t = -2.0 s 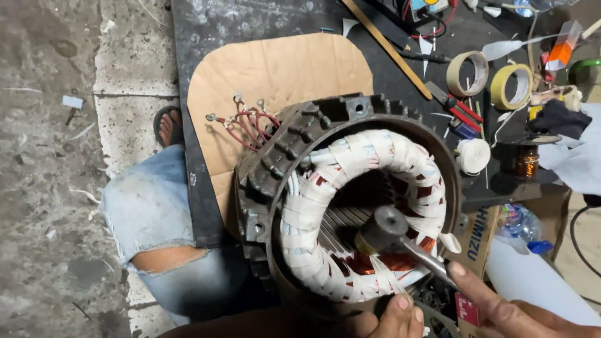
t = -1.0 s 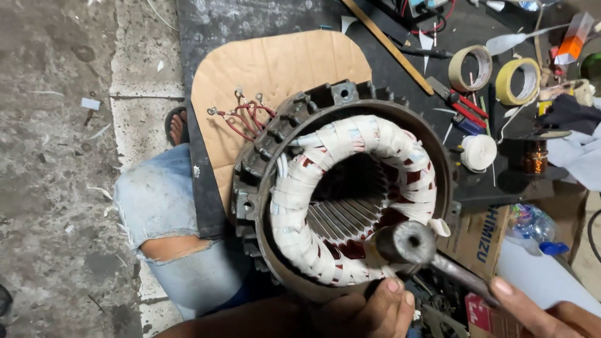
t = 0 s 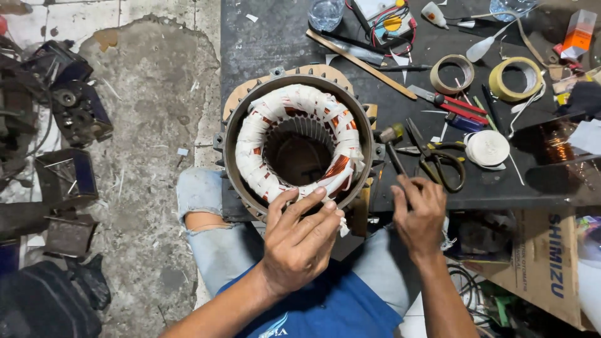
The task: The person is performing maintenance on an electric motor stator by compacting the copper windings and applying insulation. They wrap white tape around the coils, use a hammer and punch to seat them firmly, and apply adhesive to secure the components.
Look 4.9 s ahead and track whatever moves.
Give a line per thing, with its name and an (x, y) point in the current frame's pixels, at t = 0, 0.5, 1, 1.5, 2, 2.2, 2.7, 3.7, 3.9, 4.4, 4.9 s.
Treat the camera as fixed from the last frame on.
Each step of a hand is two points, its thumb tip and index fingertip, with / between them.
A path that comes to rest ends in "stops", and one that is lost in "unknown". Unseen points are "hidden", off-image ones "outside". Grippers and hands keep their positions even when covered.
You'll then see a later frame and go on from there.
small hammer with yellow face: (397, 163) (404, 174) stops
white cotton tape strip: (342, 225) (359, 259) (393, 268) (363, 252) (367, 243) (369, 241) (373, 239) (366, 230) (371, 249) (351, 242) (366, 265)
thin copper wire needle: hidden hidden hidden (372, 173) (375, 172) (384, 179) hidden hidden hidden hidden (417, 218)
left hand: (335, 222)/(340, 213) (339, 221)/(342, 211) (336, 218)/(340, 212) (344, 222)/(349, 216) (342, 230)/(349, 213) (339, 230)/(345, 212) (335, 221)/(342, 213) (332, 211)/(334, 210) (336, 220)/(340, 214) (336, 223)/(343, 214) (345, 243)/(342, 214)
right hand: (394, 193)/(395, 182) (383, 305)/(385, 310) outside/(456, 312) (371, 181)/(377, 184) (379, 184)/(379, 181) (387, 186)/(389, 176) (361, 182)/(341, 166) (412, 150)/(417, 122) (390, 190)/(394, 190) (369, 218)/(371, 219) (413, 228)/(415, 221)

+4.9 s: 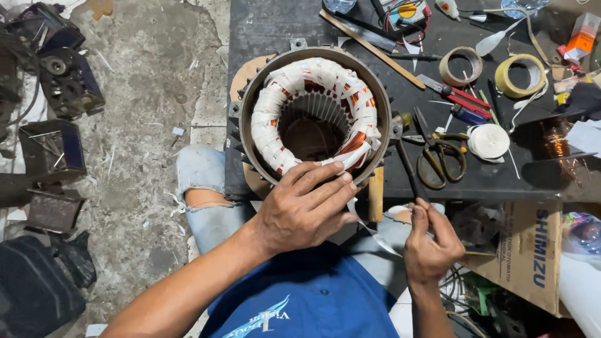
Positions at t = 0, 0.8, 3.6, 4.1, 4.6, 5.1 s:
electric motor stator: (314, 119) (314, 116) hidden hidden (319, 154) (309, 132)
white cotton tape strip: (376, 235) (365, 239) hidden hidden (414, 202) (421, 169)
thin copper wire needle: (419, 199) (349, 234) hidden hidden (478, 241) (391, 189)
left hand: (355, 213)/(354, 185) (342, 196)/(353, 183) unknown
right hand: (415, 209)/(417, 203) (365, 273)/(373, 271) unknown

